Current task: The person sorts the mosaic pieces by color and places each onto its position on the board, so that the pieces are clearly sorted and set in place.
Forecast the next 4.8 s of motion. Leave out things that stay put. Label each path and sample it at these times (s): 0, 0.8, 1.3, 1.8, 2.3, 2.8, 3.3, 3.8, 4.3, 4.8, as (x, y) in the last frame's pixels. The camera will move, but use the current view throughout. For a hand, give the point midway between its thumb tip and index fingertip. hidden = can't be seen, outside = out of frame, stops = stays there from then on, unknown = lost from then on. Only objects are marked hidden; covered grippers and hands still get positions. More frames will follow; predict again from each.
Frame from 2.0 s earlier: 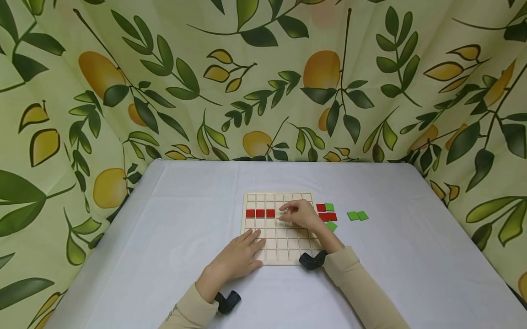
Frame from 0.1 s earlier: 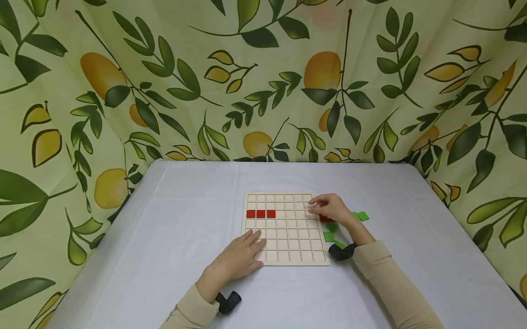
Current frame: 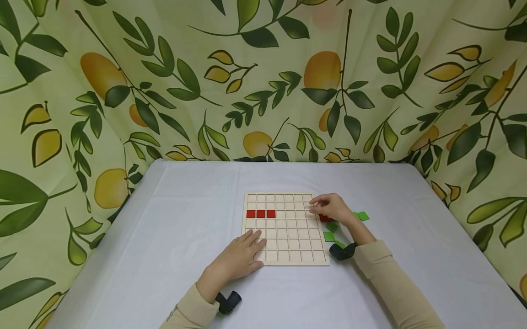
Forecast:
red square mosaic tile: (321, 208) (321, 208) (321, 208) (321, 208) (321, 207) (322, 207) (320, 207) (316, 207) (312, 207) (305, 209)
right hand: (314, 209) (323, 208) (327, 208) (327, 209) (326, 209) (328, 207) (325, 208) (322, 208) (317, 209) (311, 211)

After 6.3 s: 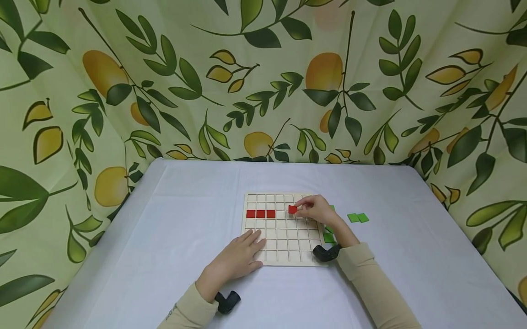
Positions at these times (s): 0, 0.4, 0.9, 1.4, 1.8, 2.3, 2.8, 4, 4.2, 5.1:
red square mosaic tile: (292, 209) (290, 208) (286, 210) (282, 212) stops
right hand: (298, 212) (295, 211) (290, 212) (287, 214) (286, 214) (285, 215) (285, 215) (296, 216) (300, 216) (317, 217)

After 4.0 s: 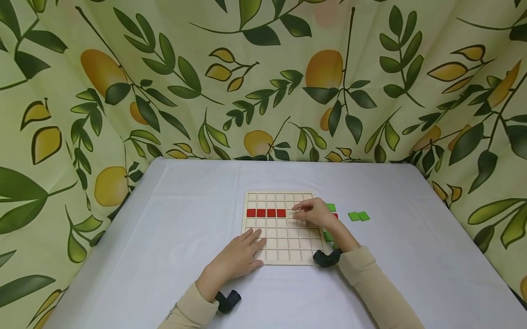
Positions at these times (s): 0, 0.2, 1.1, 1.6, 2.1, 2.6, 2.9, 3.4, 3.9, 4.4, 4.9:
right hand: (296, 215) (300, 215) (317, 215) (326, 216) (334, 218) (340, 218) stops

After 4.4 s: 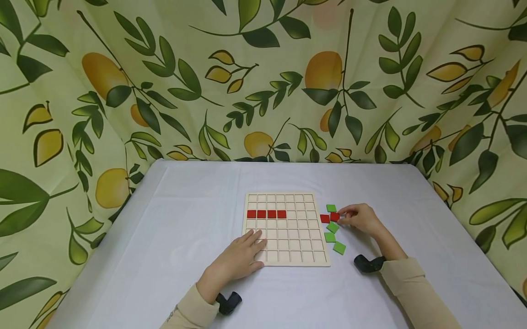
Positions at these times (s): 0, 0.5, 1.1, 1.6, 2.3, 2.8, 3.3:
red square mosaic tile: (335, 217) (333, 216) (328, 215) (324, 214) (315, 212) (308, 211) (303, 211)
right hand: (343, 220) (342, 219) (337, 218) (332, 217) (323, 214) (316, 213) (310, 214)

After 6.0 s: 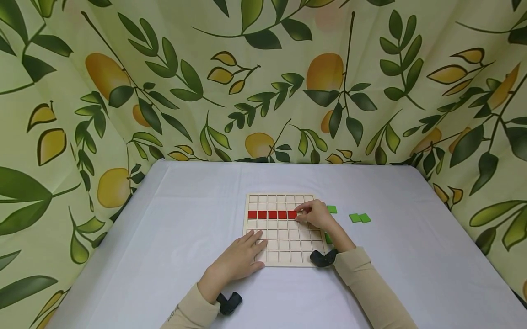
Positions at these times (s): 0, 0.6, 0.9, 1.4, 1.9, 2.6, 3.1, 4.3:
right hand: (298, 217) (300, 216) (303, 214) (310, 212) (317, 213) (323, 215) (328, 218) (329, 219)

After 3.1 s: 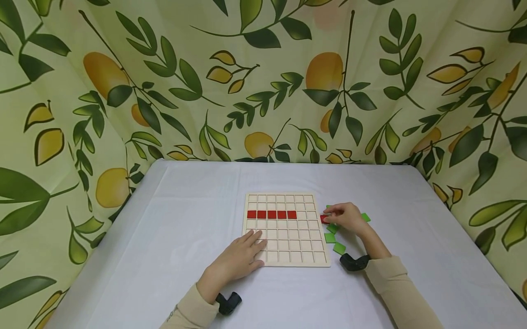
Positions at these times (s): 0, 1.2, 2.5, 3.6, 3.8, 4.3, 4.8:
red square mosaic tile: (324, 219) (324, 217) (324, 216) (319, 214) (316, 213) (312, 212) (309, 213)
right hand: (328, 218) (329, 219) (330, 218) (325, 216) (322, 215) (318, 214) (314, 214)

